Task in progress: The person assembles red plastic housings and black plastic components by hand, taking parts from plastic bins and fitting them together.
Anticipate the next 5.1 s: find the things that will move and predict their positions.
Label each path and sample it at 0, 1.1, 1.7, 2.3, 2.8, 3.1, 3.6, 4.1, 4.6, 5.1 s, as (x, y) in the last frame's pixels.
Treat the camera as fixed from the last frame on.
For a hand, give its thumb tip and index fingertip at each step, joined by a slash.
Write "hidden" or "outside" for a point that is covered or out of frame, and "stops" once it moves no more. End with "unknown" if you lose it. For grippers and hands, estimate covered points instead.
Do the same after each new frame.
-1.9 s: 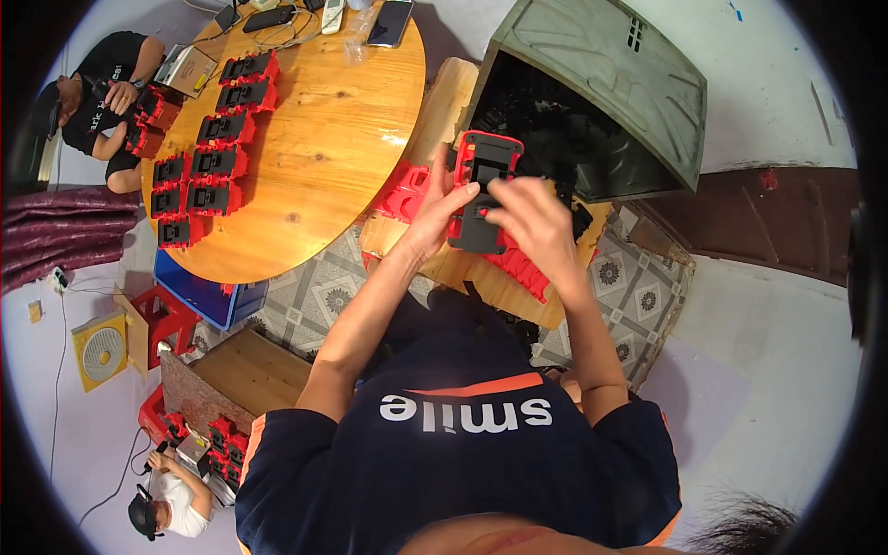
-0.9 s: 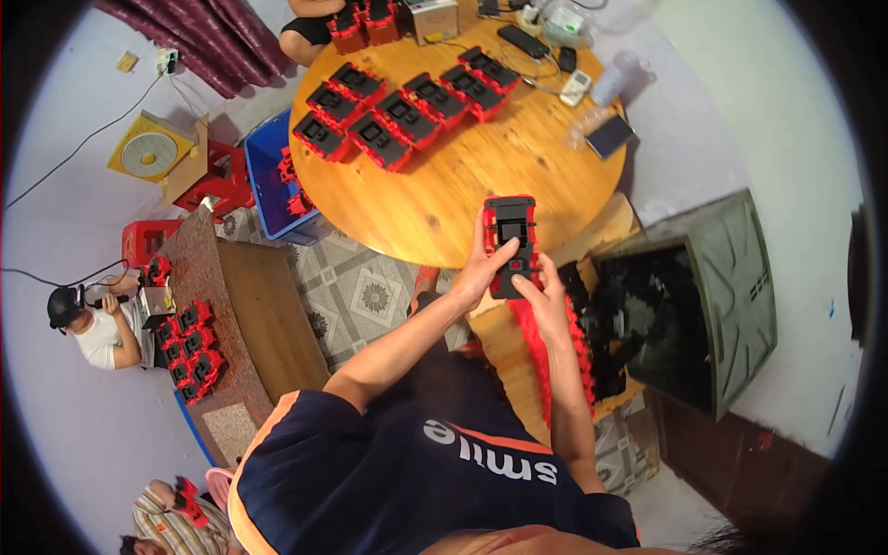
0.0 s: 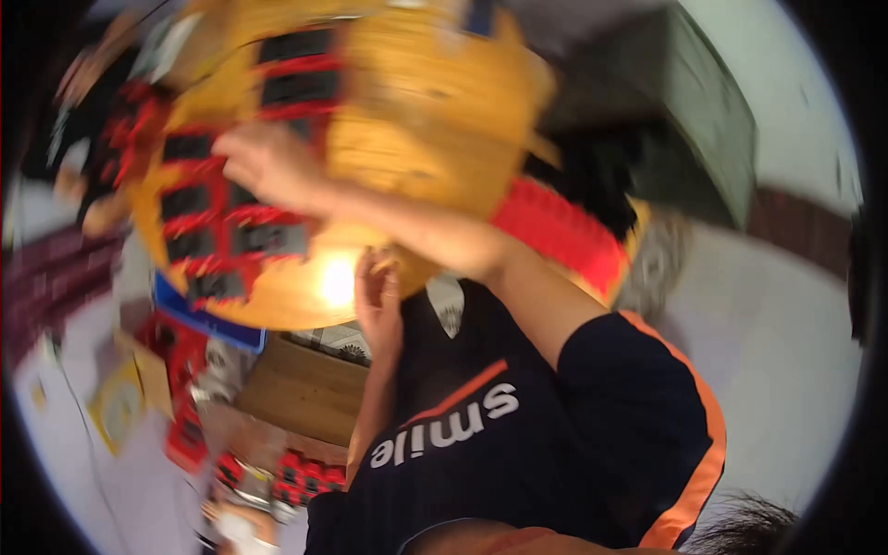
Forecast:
red plastic housing: hidden (616, 278) (604, 261) (610, 258) (542, 240) (454, 149) (422, 57) stops
black plastic component: hidden hidden (661, 252) (654, 274) (550, 244) (455, 150) (426, 50) stops
black plastic component: hidden (632, 235) (632, 235) (632, 235) (632, 235) (632, 235) (632, 235) (632, 235) (635, 238) (635, 258)
left hand: (397, 272)/(376, 247) (614, 289)/(603, 258) (594, 253)/(581, 227) (605, 259)/(572, 209) (520, 216)/(500, 194) (425, 173)/(405, 166) (477, 216)/(461, 199) (583, 295)/(601, 274) (605, 263)/(596, 246) (594, 269)/(576, 251)
right hand: (246, 156)/(243, 136) (617, 295)/(627, 281) (644, 261)/(648, 255) (621, 283)/(637, 273) (560, 225)/(559, 186) (495, 157)/(492, 133) (490, 93)/(492, 83) (595, 275)/(598, 275) (636, 254)/(639, 246) (642, 269)/(656, 262)

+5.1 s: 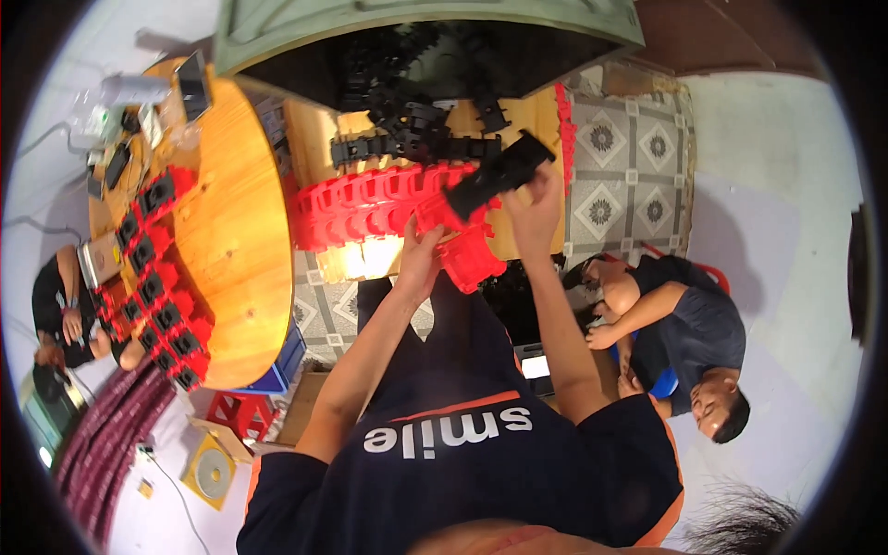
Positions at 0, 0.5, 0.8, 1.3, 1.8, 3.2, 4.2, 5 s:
red plastic housing: (461, 247) (367, 244) (319, 262) (304, 286) (256, 291) (179, 218) stops
black plastic component: (499, 175) (360, 220) (322, 260) (307, 282) (259, 287) (173, 220) stops
red plastic housing: hidden hidden hidden hidden hidden (491, 215) (411, 238) (316, 253)
black plastic component: hidden hidden hidden hidden hidden (496, 113) (488, 126) (409, 144)
left hand: (437, 226)/(421, 210) (350, 234)/(313, 212) (283, 255)/(280, 228) (275, 282)/(265, 249) (238, 288)/(234, 269) (456, 223)/(467, 207) (368, 222)/(405, 214) (323, 272)/(306, 238)
right hand: (509, 186)/(528, 165) (357, 253)/(347, 222) (348, 287)/(317, 283) (331, 312)/(300, 308) (264, 278)/(266, 239) (505, 235)/(512, 219) (494, 142)/(498, 127) (402, 140)/(396, 126)

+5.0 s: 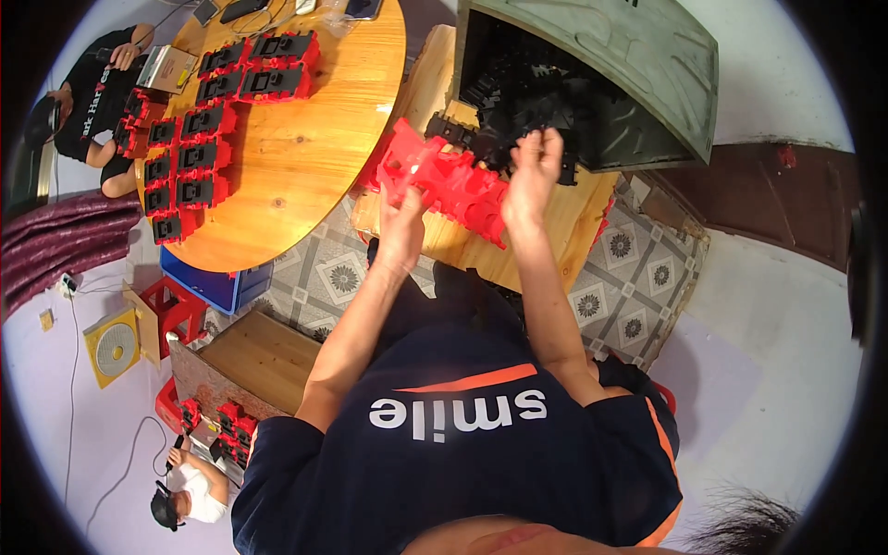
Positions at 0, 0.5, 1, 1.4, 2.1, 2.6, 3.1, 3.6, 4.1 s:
red plastic housing: (419, 169) (422, 181) (421, 190) (388, 173) (277, 142) (260, 114) stops
black plastic component: (538, 139) (439, 182) (423, 189) (388, 173) (276, 136) (256, 110) stops
red plastic housing: hidden hidden hidden hidden hidden (492, 233) (507, 235) (479, 234) (472, 244)
left hand: (415, 186)/(404, 159) (374, 158)/(423, 144) (360, 165)/(411, 140) (340, 159)/(376, 145) (251, 136)/(258, 139) (467, 220)/(469, 186) (508, 243)/(495, 205) (468, 219)/(473, 204) (456, 233)/(448, 212)
right hand: (534, 134)/(532, 124) (472, 214)/(450, 198) (452, 229)/(431, 213) (403, 179)/(402, 147) (372, 194)/(380, 185) (494, 229)/(509, 228) (502, 268)/(515, 254) (569, 159)/(572, 147) (570, 165)/(571, 148)

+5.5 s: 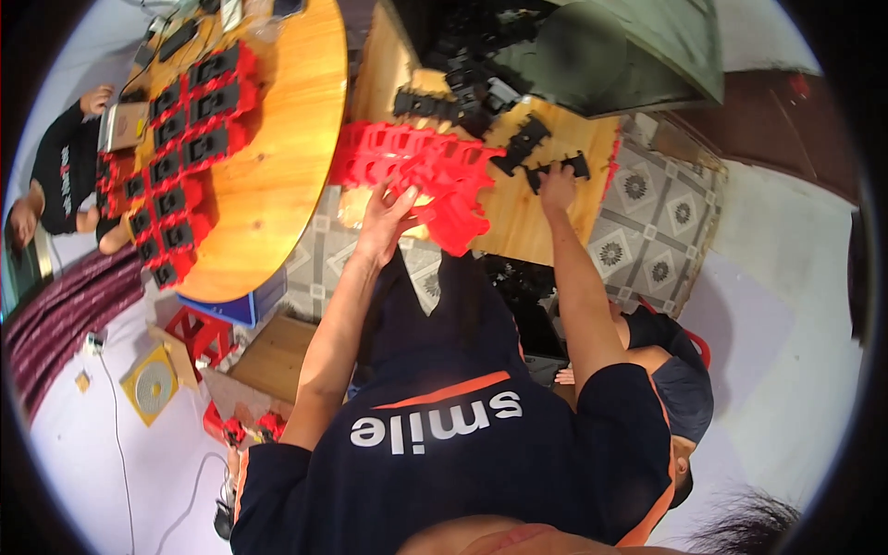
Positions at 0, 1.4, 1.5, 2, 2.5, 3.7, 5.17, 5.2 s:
red plastic housing: (441, 205) (344, 198) (315, 201) (237, 194) (213, 190) stops
black plastic component: (558, 172) (341, 197) (311, 201) (233, 193) (209, 190) stops
red plastic housing: hidden hidden hidden hidden (445, 187) (444, 205) (382, 193) (380, 193)
black plastic component: (522, 144) (522, 144) (522, 144) (522, 144) (522, 144) (529, 150) (396, 185) (393, 185)
left hand: (411, 186)/(401, 175) (310, 177)/(310, 158) (283, 191)/(289, 174) (223, 196)/(227, 204) (217, 198)/(212, 222) (424, 202)/(422, 185) (388, 203)/(352, 163) (386, 203)/(351, 163)
right hand: (538, 175)/(553, 172) (330, 154)/(334, 139) (316, 182)/(318, 153) (255, 195)/(265, 171) (342, 175)/(355, 160) (528, 163)/(540, 153) (416, 213)/(430, 201) (414, 212)/(427, 201)

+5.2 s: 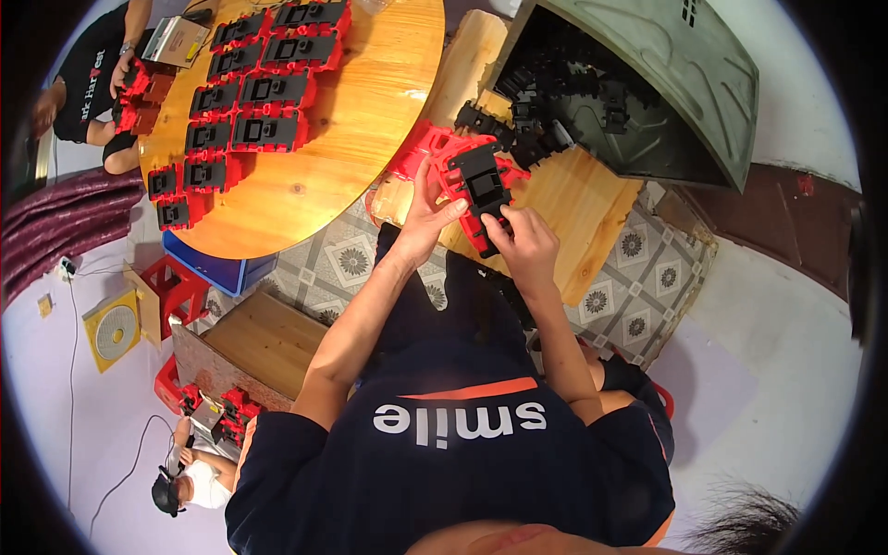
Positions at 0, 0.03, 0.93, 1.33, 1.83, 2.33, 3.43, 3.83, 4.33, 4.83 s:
red plastic housing: (312, 17) (312, 17) (312, 17) (312, 17) (312, 17) (312, 17) (294, 13) (300, 18) (291, 16) (291, 16)
black plastic component: (309, 14) (309, 14) (309, 14) (309, 14) (309, 14) (309, 14) (288, 13) (294, 15) (288, 12) (288, 12)
red plastic housing: (304, 51) (304, 51) (304, 51) (304, 51) (304, 51) (304, 51) (304, 51) (296, 52) (278, 50) (278, 50)
black plastic component: (301, 49) (301, 49) (301, 49) (301, 49) (301, 49) (301, 49) (301, 49) (294, 49) (274, 47) (274, 47)
red plastic housing: (279, 92) (279, 92) (279, 92) (279, 92) (279, 92) (279, 92) (279, 92) (278, 88) (259, 88) (259, 88)
black plastic component: (275, 89) (275, 89) (275, 89) (275, 89) (275, 89) (275, 89) (275, 89) (277, 84) (254, 84) (254, 84)
red plastic housing: (271, 133) (271, 133) (271, 133) (271, 133) (271, 133) (271, 133) (271, 133) (267, 130) (248, 127) (248, 127)
black plastic component: (266, 130) (266, 130) (266, 130) (266, 130) (266, 130) (266, 130) (266, 130) (262, 126) (243, 124) (243, 124)
red plastic housing: (466, 191) (464, 191) (314, 224) (144, 138) (183, 90) (172, 89) stops
black plastic component: (484, 189) (482, 188) (316, 222) (146, 134) (183, 88) (170, 87) stops
red plastic housing: hidden hidden hidden hidden hidden hidden hidden hidden (493, 195) (522, 202)
red housing with black insert: (175, 212) (175, 212) (175, 212) (175, 215) (163, 157) stops
red housing with black insert: (165, 182) (165, 182) (165, 182) (165, 182) (167, 122) stops
red housing with black insert: (209, 173) (209, 173) (209, 173) (209, 173) (209, 173) (211, 183) (173, 190) stops
red housing with black insert: (211, 136) (211, 136) (211, 136) (211, 136) (211, 136) (212, 146) (191, 158) stops
red housing with black insert: (218, 99) (218, 99) (218, 99) (218, 99) (218, 99) (210, 110) (196, 121) stops
left hand: (465, 202)/(430, 155) (464, 201)/(429, 154) (288, 214)/(291, 204) (182, 228)/(187, 249) (159, 153)/(157, 169) (237, 171)/(203, 197) (267, 154)/(221, 168) (286, 131)/(267, 148) (430, 208)/(432, 180) (511, 215)/(492, 179)
right hand: (489, 219)/(507, 212) (487, 217)/(505, 211) (350, 238)/(347, 190) (157, 137)/(162, 114) (192, 89)/(200, 69) (227, 146)/(210, 117) (263, 39)/outside (317, 34)/(336, 3) (488, 192)/(506, 194) (507, 232)/(516, 217)

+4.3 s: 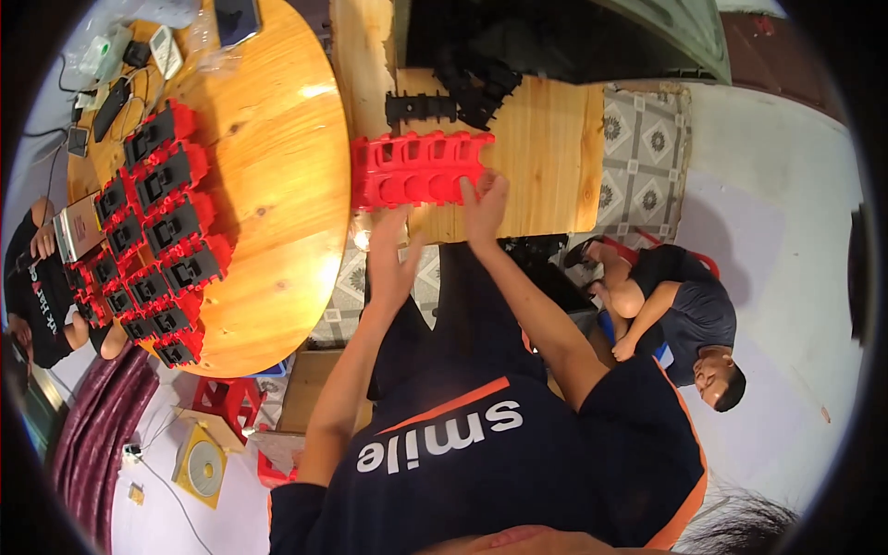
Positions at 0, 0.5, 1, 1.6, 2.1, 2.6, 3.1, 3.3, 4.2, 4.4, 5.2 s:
red plastic housing: (469, 185) (503, 175) (465, 206) (470, 217) (453, 230) (272, 305) (226, 300) stops
black plastic component: (479, 105) (479, 105) (491, 99) (495, 217) (456, 230) (272, 309) (221, 305) stops
red plastic housing: hidden hidden hidden hidden hidden hidden (451, 184) (466, 185) (470, 250) (472, 251) (453, 209)
black plastic component: hidden hidden hidden hidden hidden hidden (455, 98) (455, 98) (451, 85) (465, 81) (489, 179)
left hand: (416, 236)/(401, 208) (495, 192)/(457, 163) (440, 202)/(413, 186) (459, 204)/(408, 165) (433, 211)/(377, 185) (264, 310)/(256, 298) (423, 214)/(392, 194) (464, 194)/(444, 164) (449, 249)/(433, 229) (451, 249)/(432, 230) (425, 212)/(396, 193)
right hand: (461, 179)/(479, 172) (500, 209)/(501, 190) (490, 120)/(485, 107) (518, 221)/(501, 217) (423, 187)/(419, 150) (351, 296)/(335, 263) (454, 168)/(462, 162) (473, 171)/(475, 167) (469, 112)/(474, 98) (482, 126)/(493, 109) (502, 200)/(504, 184)

